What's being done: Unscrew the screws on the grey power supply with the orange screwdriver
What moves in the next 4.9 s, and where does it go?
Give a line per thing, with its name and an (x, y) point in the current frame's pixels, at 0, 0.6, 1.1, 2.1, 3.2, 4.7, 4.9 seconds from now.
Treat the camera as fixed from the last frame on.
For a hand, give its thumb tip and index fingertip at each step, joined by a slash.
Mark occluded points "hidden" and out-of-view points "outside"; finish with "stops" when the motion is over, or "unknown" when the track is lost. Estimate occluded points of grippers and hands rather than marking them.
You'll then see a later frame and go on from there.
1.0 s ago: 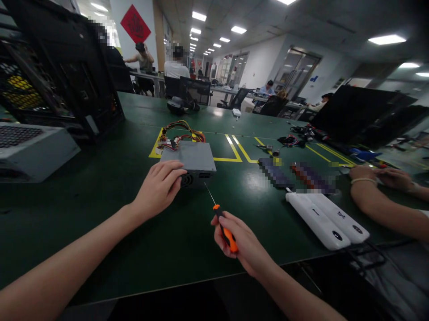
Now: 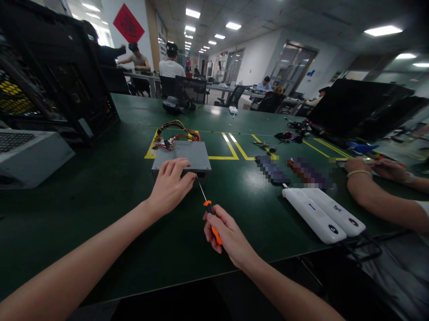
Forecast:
orange and black screwdriver: (211, 215) (217, 184) (214, 169) (212, 177) (196, 195) (186, 214) (186, 212)
left hand: (191, 179)/(195, 175) (150, 174)/(150, 172) (149, 176)/(153, 166) (167, 190)/(171, 187) (157, 179)/(159, 177) (151, 176)/(155, 160) (152, 176)/(155, 161)
right hand: (207, 213)/(205, 219) (216, 185)/(211, 188) (212, 163)/(210, 164) (210, 182)/(207, 173) (196, 200)/(191, 192) (187, 207)/(185, 210) (186, 206)/(185, 208)

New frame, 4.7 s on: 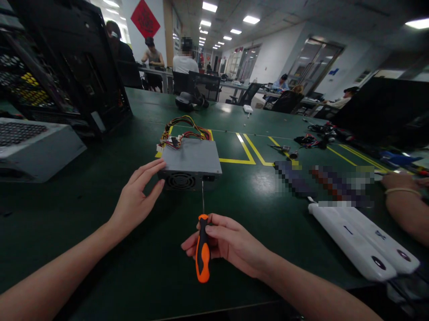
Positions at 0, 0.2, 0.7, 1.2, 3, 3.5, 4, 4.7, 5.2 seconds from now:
orange and black screwdriver: (203, 234) (203, 230) (200, 230) (202, 228) (209, 219) (211, 224) (213, 230) (200, 229) (199, 227)
right hand: (204, 225)/(201, 226) (203, 223)/(201, 224) (201, 222)/(197, 225) (202, 220)/(199, 222) (207, 207)/(198, 215) unknown

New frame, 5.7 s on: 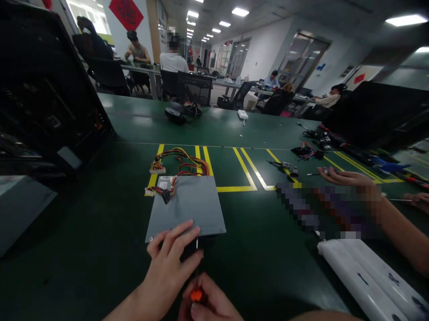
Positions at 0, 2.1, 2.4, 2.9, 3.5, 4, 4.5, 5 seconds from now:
orange and black screwdriver: (196, 293) (208, 306) (203, 280) outside outside outside outside outside
left hand: (194, 252)/(203, 251) (189, 252)/(202, 250) (190, 252)/(204, 244) (192, 258)/(205, 255) (190, 277)/(207, 254) (193, 286)/(209, 264) (202, 283)/(208, 262) (201, 272)/(203, 267)
right hand: (193, 309)/(188, 299) (206, 285)/(193, 293) (212, 283)/(191, 289) (212, 299)/(199, 292) outside outside outside outside

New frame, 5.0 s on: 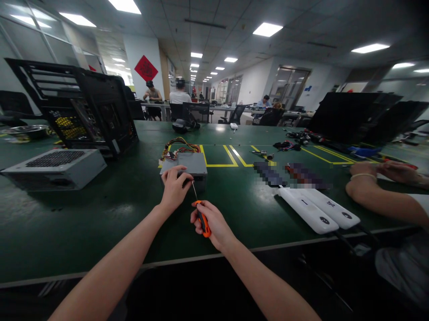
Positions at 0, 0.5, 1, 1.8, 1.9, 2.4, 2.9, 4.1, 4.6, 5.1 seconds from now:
left hand: (190, 181)/(192, 179) (182, 178)/(182, 176) (192, 196)/(196, 193) (189, 194)/(192, 194) (188, 192)/(192, 191) (193, 198)/(195, 200) (193, 201)/(192, 197) (191, 181)/(191, 181) (187, 181)/(187, 175) (186, 181)/(188, 173)
right hand: (197, 204)/(195, 205) (201, 203)/(199, 204) (206, 202)/(203, 203) (202, 204)/(200, 205) (202, 204)/(200, 205) (207, 202)/(204, 203) (207, 203)/(204, 203) (201, 206)/(198, 206) (197, 210)/(194, 210) (197, 211)/(192, 212)

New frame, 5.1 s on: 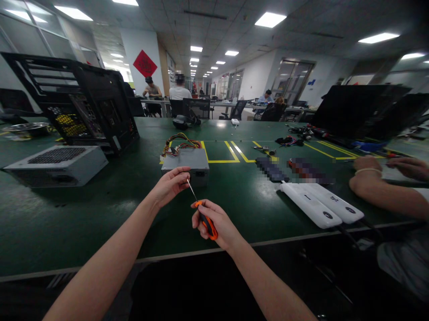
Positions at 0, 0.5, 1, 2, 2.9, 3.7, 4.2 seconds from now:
orange and black screwdriver: (202, 214) (202, 214) (207, 210) (201, 206) (196, 207) (189, 204) (197, 205)
left hand: (188, 176)/(189, 168) (188, 177)/(190, 169) (193, 182)/(197, 178) (197, 184)/(200, 185) (199, 185)/(195, 189) (196, 184)/(198, 185) (200, 187)/(200, 189)
right hand: (199, 205)/(194, 207) (199, 206)/(194, 207) (203, 200)/(200, 202) (198, 196)/(196, 198) (190, 210)/(193, 204) (188, 203)/(185, 202) (198, 198)/(193, 200)

